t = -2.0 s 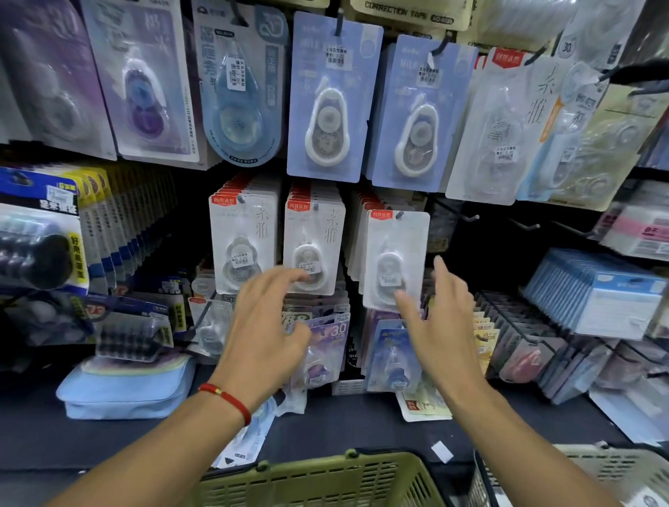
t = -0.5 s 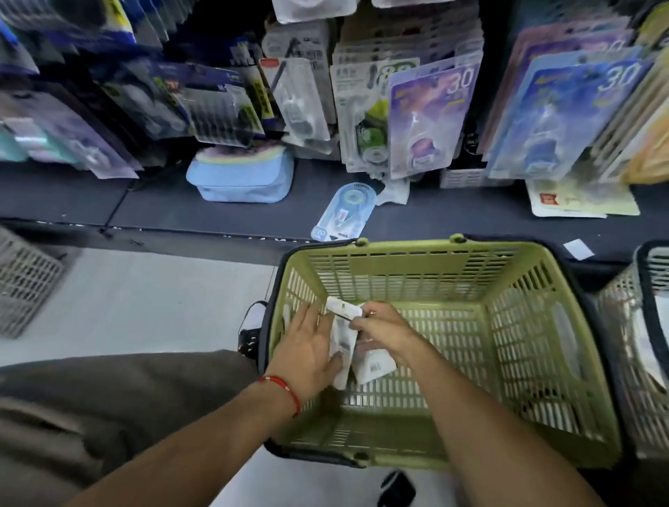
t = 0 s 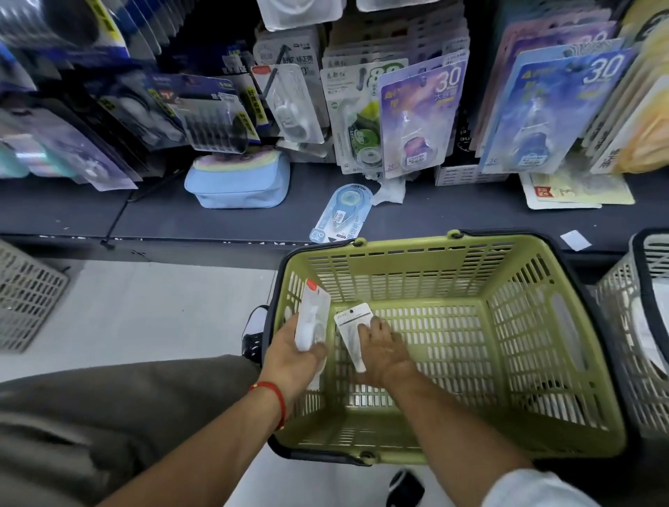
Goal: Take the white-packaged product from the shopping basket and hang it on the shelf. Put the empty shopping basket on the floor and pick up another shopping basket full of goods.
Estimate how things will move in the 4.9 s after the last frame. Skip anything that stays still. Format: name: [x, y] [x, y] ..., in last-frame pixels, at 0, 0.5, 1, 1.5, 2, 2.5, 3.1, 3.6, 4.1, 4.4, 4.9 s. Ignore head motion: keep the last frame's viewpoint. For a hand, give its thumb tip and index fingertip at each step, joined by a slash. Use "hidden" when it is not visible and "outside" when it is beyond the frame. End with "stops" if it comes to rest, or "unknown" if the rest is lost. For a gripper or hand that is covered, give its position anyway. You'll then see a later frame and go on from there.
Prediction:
white correction tape pack with red label: [311, 329] [355, 296] [429, 29] [382, 65] [382, 64] outside outside outside stops
white correction tape pack with red label: [355, 335] [426, 292] outside outside outside outside stops
green shopping basket: [444, 347] [444, 347] [444, 347] [444, 347] [444, 347] [444, 347] [444, 347] [444, 347] [425, 382] [313, 395] [136, 384]
beige shopping basket: [640, 335] [640, 335] [640, 335] [640, 335] [640, 335] [640, 335] [640, 335] [640, 335] [640, 335] [640, 335] outside
left hand: [325, 340]/[317, 310] [362, 309]/[352, 282] outside [375, 8]/outside outside outside [369, 26]/outside [342, 203]/[354, 159] [419, 453]/[421, 398] [483, 466]/[439, 409] [272, 401]/[257, 365]
right hand: [354, 373]/[363, 327] [446, 299]/[420, 292] outside outside outside outside [403, 16]/outside [520, 211]/[503, 184] [600, 341]/[599, 311] [473, 364]/[458, 355] [606, 372]/[645, 338]

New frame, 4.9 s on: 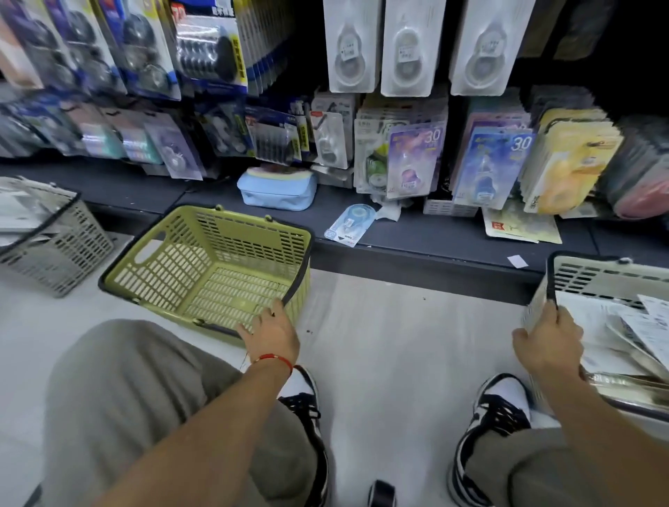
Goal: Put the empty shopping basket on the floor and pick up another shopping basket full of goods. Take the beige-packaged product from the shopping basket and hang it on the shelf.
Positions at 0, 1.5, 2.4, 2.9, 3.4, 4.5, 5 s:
green shopping basket: [212, 272] [280, 249] stops
beige shopping basket: [612, 335] [546, 296] [528, 186] stops
beige correction tape pack: outside outside [542, 258] [445, 248] [483, 245] [490, 196] [465, 88]
beige correction tape pack: hidden [534, 341] [534, 341] [539, 325] [560, 235] [544, 193] [520, 74]
beige correction tape pack: hidden hidden hidden hidden hidden [640, 176] [614, 34]
left hand: [283, 328]/[275, 304] [403, 264]/[383, 267] [558, 245]/[538, 229] [465, 241]/[454, 231] [507, 216]/[500, 205] [558, 200]/[524, 175] [531, 91]/[492, 51]
right hand: [521, 338]/[548, 318] [612, 291]/[613, 302] [582, 196]/[581, 214] [526, 313]/[559, 305] [562, 226]/[564, 228] [625, 201]/[600, 210] [600, 68]/[585, 72]

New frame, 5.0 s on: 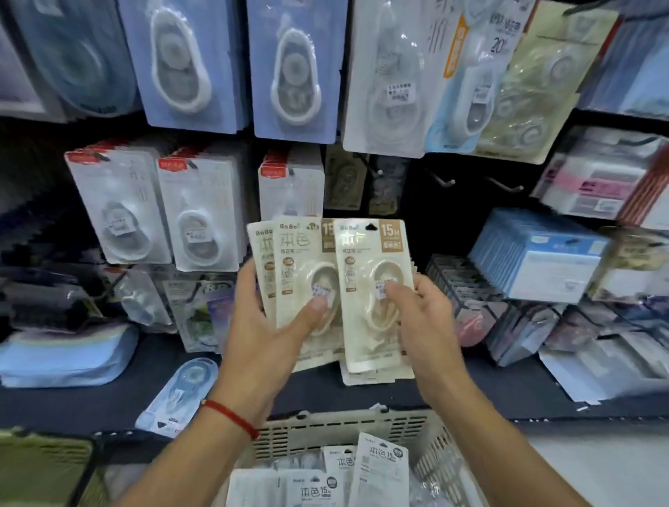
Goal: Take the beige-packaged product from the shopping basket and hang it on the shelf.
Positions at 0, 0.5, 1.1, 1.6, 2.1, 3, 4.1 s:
beige correction tape pack: [264, 282] [199, 249] [209, 248] [260, 263] [267, 278] [366, 250] [351, 198]
beige correction tape pack: [308, 291] [259, 262] [266, 260] [320, 283] [381, 235] [359, 168] hidden
beige correction tape pack: [374, 294] [382, 234] [356, 191] [332, 184] [332, 184] hidden hidden
left hand: [327, 302]/[283, 252] [273, 269]/[226, 230] [282, 267]/[232, 226] [312, 281]/[269, 250] [272, 291]/[245, 257] [327, 299]/[309, 247] [303, 307]/[306, 249]
right hand: [386, 282]/[378, 276] [394, 221]/[394, 232] [368, 208]/[382, 212] [343, 287]/[335, 286] [400, 230]/[390, 231] [364, 272]/[365, 252] [359, 246]/[358, 212]

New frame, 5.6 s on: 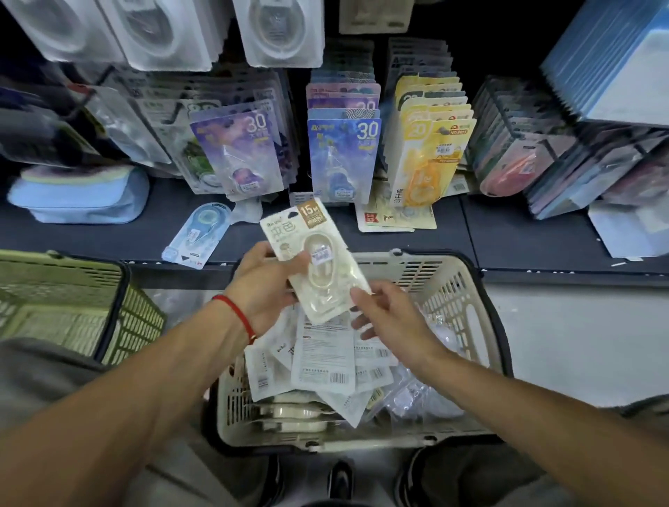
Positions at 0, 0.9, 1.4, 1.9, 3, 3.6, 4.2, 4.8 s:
beige correction tape pack: [316, 259] [291, 303] hidden hidden outside outside outside outside
beige correction tape pack: [324, 353] [374, 257] [286, 286] [299, 279] [281, 16] [299, 32] outside outside
beige correction tape pack: hidden [370, 320] [364, 328] [414, 281] outside outside outside hidden
left hand: [308, 262]/[298, 253] [297, 291]/[291, 269] [308, 289]/[276, 264] [316, 274]/[286, 250] [312, 46]/outside [330, 51]/outside [284, 73]/outside [325, 86]/outside
right hand: [350, 295]/[352, 292] [412, 286]/[411, 268] [344, 331]/[364, 299] [443, 256]/[434, 272] outside [348, 52]/[350, 42] outside [340, 73]/[347, 52]

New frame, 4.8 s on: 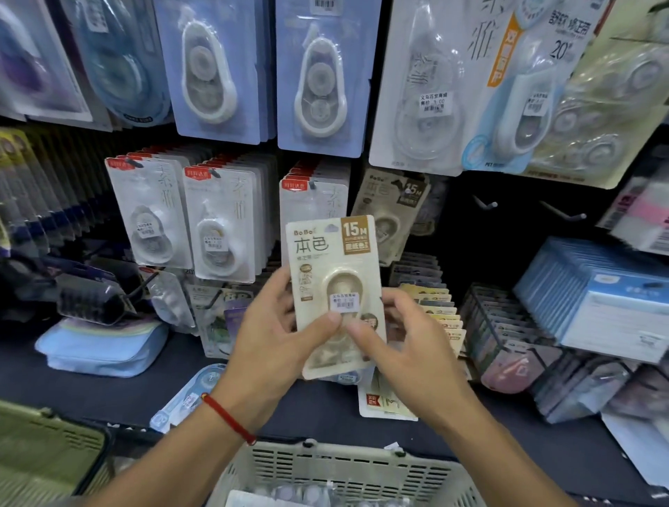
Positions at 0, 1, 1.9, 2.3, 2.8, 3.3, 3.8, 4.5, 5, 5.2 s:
beige correction tape pack: [337, 296] [395, 248] [374, 255] stops
beige correction tape pack: outside outside outside outside outside [222, 505] outside [179, 493] [229, 449] [254, 479]
beige correction tape pack: outside outside outside outside outside outside [341, 506] [230, 472] [269, 444] [286, 459]
left hand: [338, 320]/[322, 265] [320, 322]/[339, 279] [264, 386]/[284, 351] outside outside/[292, 462] [233, 456]/[224, 437] [252, 449]/[236, 446] [237, 466]/[212, 437] [267, 456]/[251, 410] [295, 474]/[286, 434]
right hand: [350, 320]/[357, 300] [410, 283]/[441, 253] [372, 318]/[367, 296] outside [384, 503]/[362, 499] outside [376, 495]/outside outside [365, 431]/[366, 444] [339, 404]/[349, 410]

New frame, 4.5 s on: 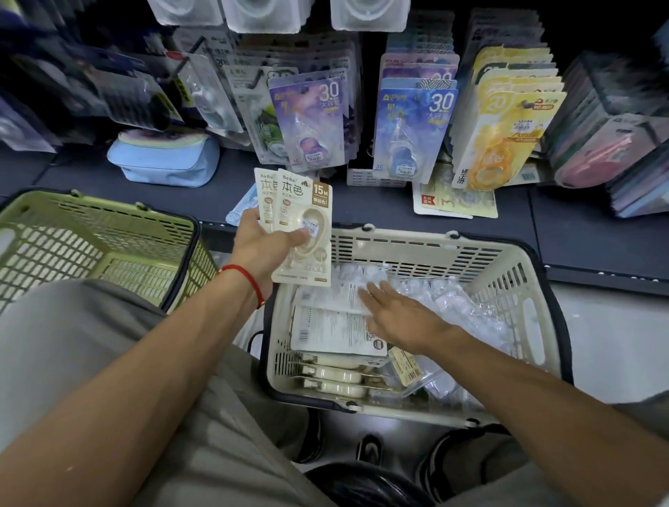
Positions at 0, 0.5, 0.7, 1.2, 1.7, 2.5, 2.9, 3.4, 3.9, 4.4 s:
beige correction tape pack: [266, 204] [307, 153] [338, 175] outside outside outside outside outside outside outside
beige correction tape pack: [303, 228] [336, 207] [354, 216] [350, 98] [369, 1] [367, 31] outside outside outside hidden
beige correction tape pack: [340, 291] [405, 244] [402, 229] [423, 93] outside outside outside outside hidden hidden
left hand: [307, 232]/[282, 210] [334, 220]/[314, 183] [362, 228]/[350, 203] [388, 121]/[351, 99] outside outside [360, 32]/outside [373, 15]/outside [414, 59]/outside [425, 62]/outside
right hand: [369, 315]/[365, 287] [429, 198]/[431, 208] [406, 167]/[416, 173] [462, 117]/[445, 143] outside [404, 41]/[403, 42] outside outside outside outside

